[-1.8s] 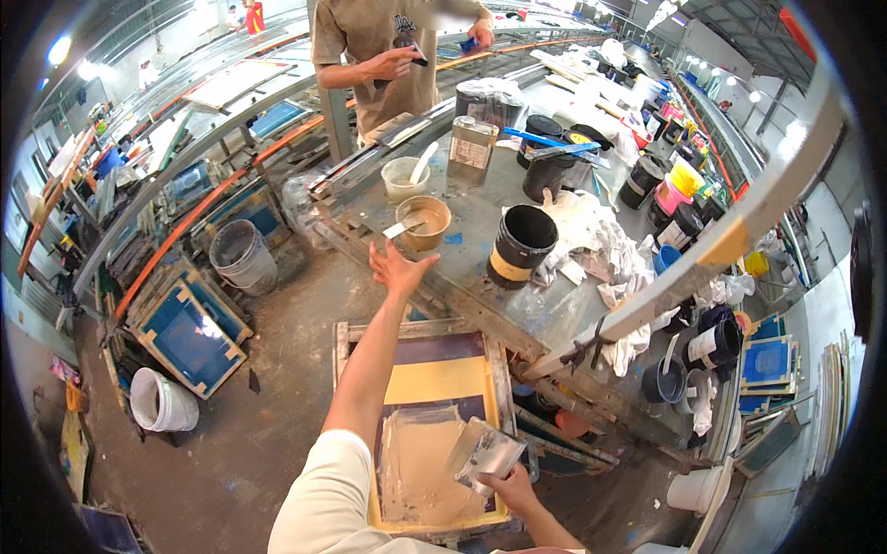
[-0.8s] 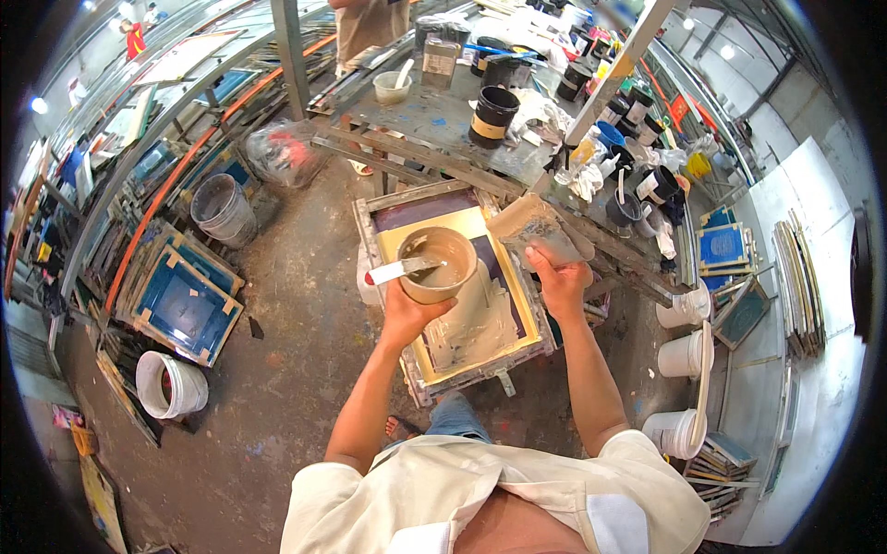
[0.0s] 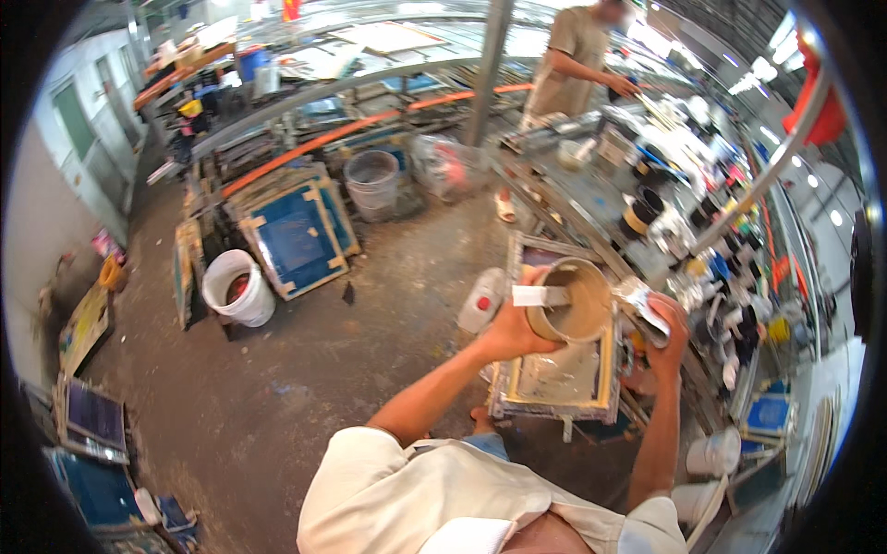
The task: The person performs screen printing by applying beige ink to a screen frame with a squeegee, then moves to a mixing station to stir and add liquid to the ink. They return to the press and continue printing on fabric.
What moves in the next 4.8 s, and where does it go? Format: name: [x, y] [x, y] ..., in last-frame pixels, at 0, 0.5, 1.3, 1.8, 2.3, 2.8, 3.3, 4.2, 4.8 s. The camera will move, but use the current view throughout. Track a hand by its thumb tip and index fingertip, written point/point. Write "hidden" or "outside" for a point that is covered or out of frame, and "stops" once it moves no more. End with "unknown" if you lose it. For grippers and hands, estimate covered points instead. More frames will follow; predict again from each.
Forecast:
plastic cup of beige ink: [570, 301] [560, 312] [489, 317] [478, 321] [447, 322] [516, 243] [557, 215] [574, 290] [609, 287]
metal-handled squeegee: [639, 312] [625, 329] [548, 385] [587, 367] [591, 369] [589, 384] [567, 408] [581, 385] [618, 341]
white-handled mixing spatula: [541, 295] [525, 300] [466, 313] [457, 321] [423, 325] [502, 233] [550, 197] [570, 268] [603, 262]
left hand: [560, 346]/[549, 267] [563, 357]/[546, 301] [478, 368]/[459, 316] [471, 364]/[451, 322] [452, 366]/[428, 326] [508, 295]/[501, 262] [531, 254]/[541, 234] [542, 317]/[574, 300] [571, 324]/[602, 320]
right hand: [640, 318]/[650, 299] [614, 333]/[626, 318] [561, 394]/[559, 381] [584, 386]/[590, 383] [580, 378]/[591, 378] [576, 387]/[584, 394] [552, 403]/[558, 417] [566, 384]/[571, 396] [608, 333]/[625, 337]

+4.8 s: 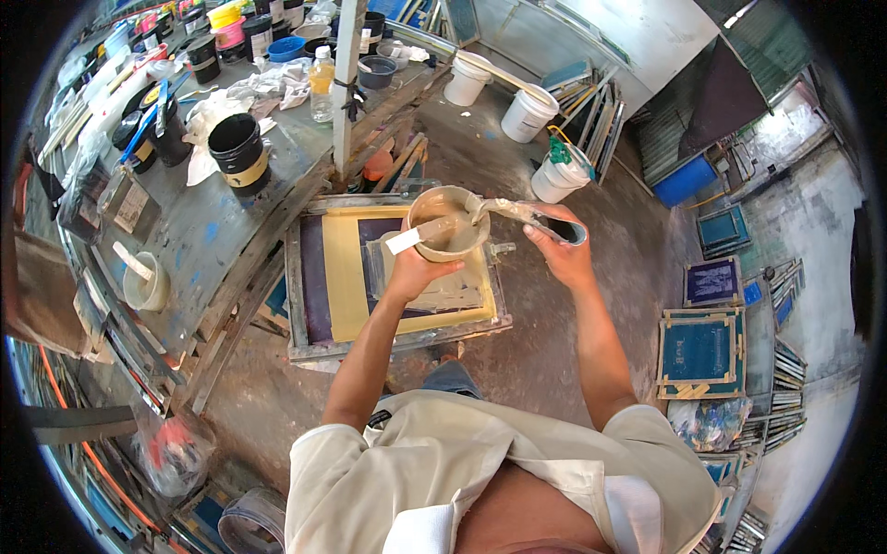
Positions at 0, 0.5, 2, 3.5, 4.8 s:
plastic cup of beige ink: [448, 223] [424, 217] [297, 303] [458, 269] [445, 303]
metal-handled squeegee: [538, 219] [495, 213] [467, 268] [494, 220] [454, 203]
white-handled mixing spatula: [420, 234] [391, 232] [273, 331] [457, 306] [444, 331]
left hand: [460, 264]/[439, 223] [439, 266]/[407, 212] [339, 334]/[305, 302] [486, 288]/[421, 275] [480, 311]/[426, 310]
right hand: [526, 230]/[526, 209] [506, 225]/[503, 203] [460, 285]/[473, 280] [502, 218]/[497, 207] [468, 210]/[461, 199]

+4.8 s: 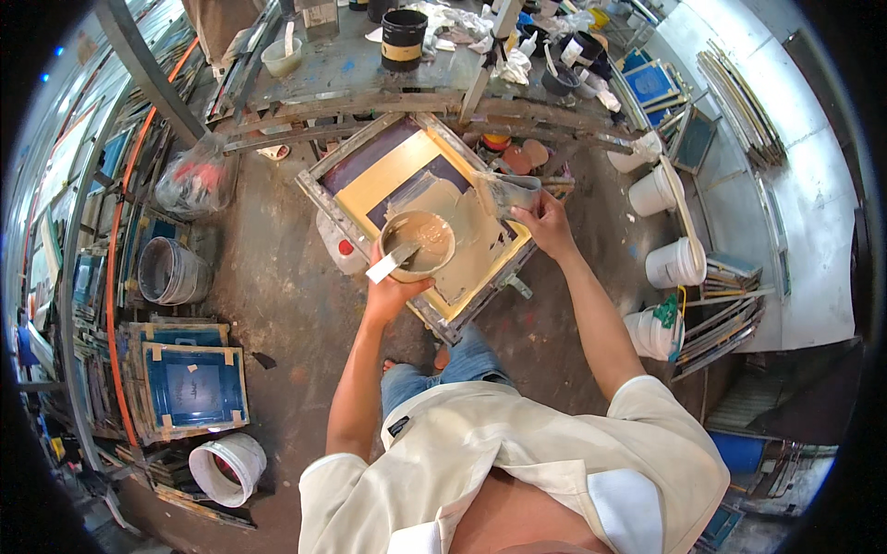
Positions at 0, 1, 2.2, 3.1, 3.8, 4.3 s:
plastic cup of beige ink: [416, 245] [456, 207] [432, 370] [436, 228] [434, 244] [372, 302]
metal-handled squeegee: [509, 195] [574, 114] [425, 233] [543, 156] [508, 154] [451, 188]
white-handled mixing spatula: [391, 262] [429, 240] [441, 412] [424, 262] [416, 289] [364, 342]
left hand: [432, 283]/[398, 235] [495, 245]/[442, 208] [486, 367]/[425, 371] [475, 255]/[420, 236] [459, 277]/[415, 249] [416, 322]/[374, 304]
right hand: [514, 211]/[518, 200] [526, 128]/[526, 105] [415, 224]/[410, 234] [503, 168]/[494, 151] [491, 155]/[485, 143] [457, 202]/[460, 190]

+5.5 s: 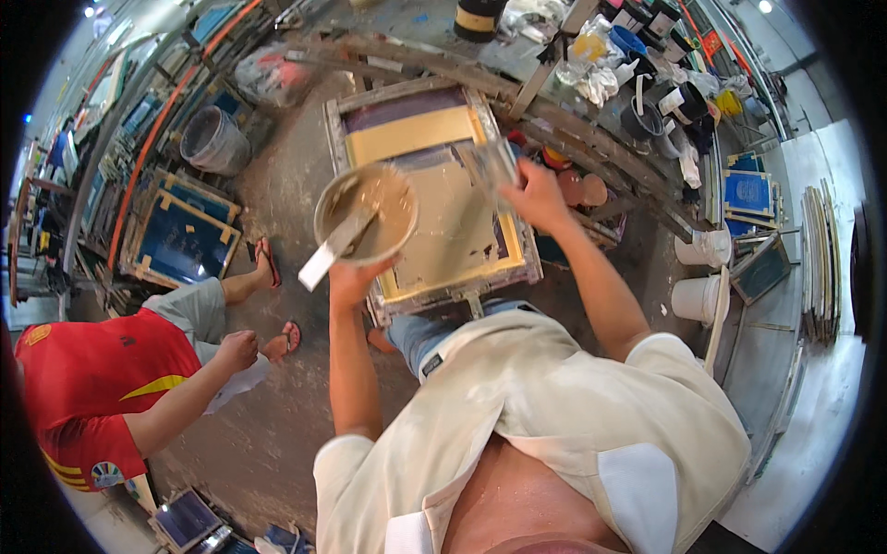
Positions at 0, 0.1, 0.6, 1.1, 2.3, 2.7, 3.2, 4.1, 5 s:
plastic cup of beige ink: [366, 213] [355, 239] [371, 265] [469, 222] [519, 436] [515, 497] [508, 487] [519, 483] [518, 484]
metal-handled squeegee: [493, 172] [511, 200] [524, 220] [517, 226] stops
white-handled mixing spatula: [335, 248] [329, 271] [342, 289] [435, 251] [513, 462] [515, 512] [509, 502] [519, 499] [517, 500]
clear plastic bottle with yellow label: [586, 50] [586, 50] [586, 50] [586, 50] [589, 403] [568, 535] [577, 552] [592, 543] [596, 532]
left hand: [399, 257]/[369, 218] [392, 276]/[354, 230] [407, 304]/[365, 247] [499, 261]/[463, 228] [554, 436]/[484, 447] [552, 485]/[489, 509] [541, 477]/[500, 492] [554, 473]/[510, 486] [558, 475]/[508, 480]
right hand: [507, 192]/[513, 182] [507, 218]/[518, 211] [521, 238]/[538, 219] [575, 101]/[594, 86] [592, 352]/[568, 396] [555, 508]/[548, 532] [565, 538]/[556, 551] [577, 530]/[588, 540] [586, 517]/[579, 525]

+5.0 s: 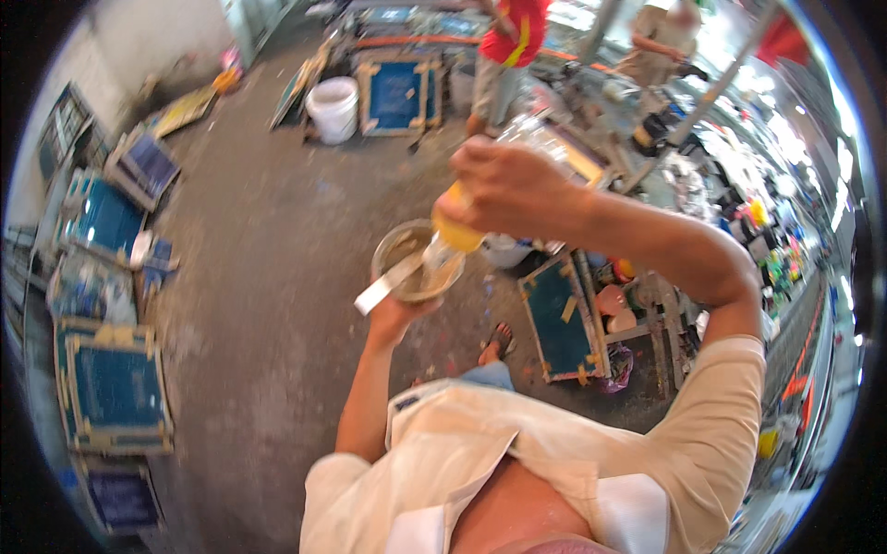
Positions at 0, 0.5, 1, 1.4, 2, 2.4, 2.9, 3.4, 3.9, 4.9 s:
plastic cup of beige ink: [417, 260] [408, 254] [439, 227] [434, 197] [423, 202] [434, 227] [407, 274] [405, 285] [362, 285] [363, 291]
white-handled mixing spatula: [389, 281] [381, 275] [414, 240] [419, 208] [406, 213] [359, 257] [332, 278] [300, 305] [338, 268] [357, 289]
clear plastic bottle with yellow label: [468, 215] [492, 221] [587, 216] [677, 191] [679, 174] stops
left hand: [439, 304]/[413, 257] [434, 294]/[406, 252] [461, 263]/[433, 220] [463, 222]/[427, 196] [451, 231]/[413, 198] [425, 270]/[421, 231] [390, 327]/[396, 281] [383, 337]/[378, 288] [364, 332]/[361, 270] [368, 332]/[353, 269]
right hand: [478, 204]/[467, 199] [503, 247]/[479, 198] [565, 224]/[581, 205] [668, 183]/[680, 187] [661, 179]/[669, 177] [359, 250]/[350, 221] [309, 303]/[314, 292] [313, 312]/[305, 298] [370, 281]/[349, 261] [378, 303]/[371, 288]

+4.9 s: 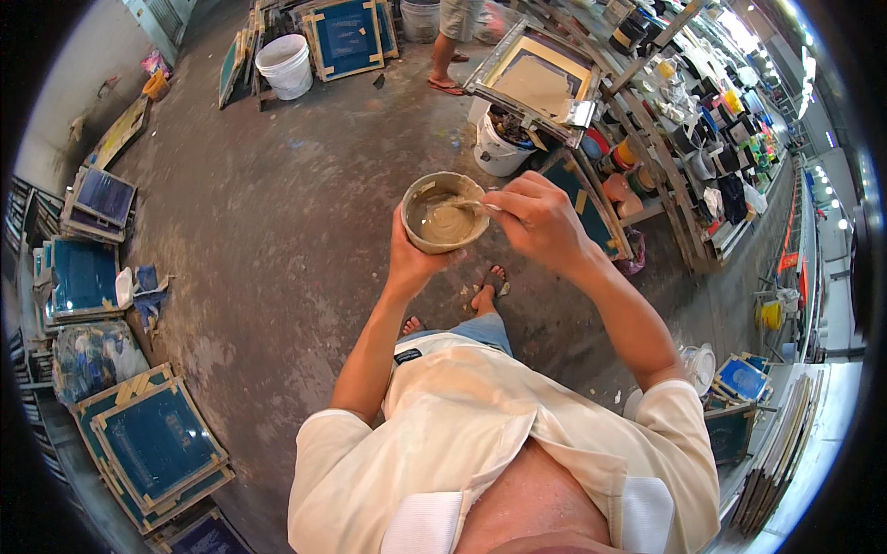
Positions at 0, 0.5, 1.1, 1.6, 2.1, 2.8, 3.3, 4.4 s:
white-handled mixing spatula: [468, 204] [458, 191] [448, 197] [470, 206] [465, 227] [460, 241] [456, 234] [484, 208]
right hand: [496, 211]/[486, 197] [484, 199]/[472, 187] [476, 212]/[464, 195] [480, 209]/[477, 197] [485, 231]/[478, 218] [499, 234]/[474, 228] [488, 237]/[472, 226] [498, 213]/[491, 200]

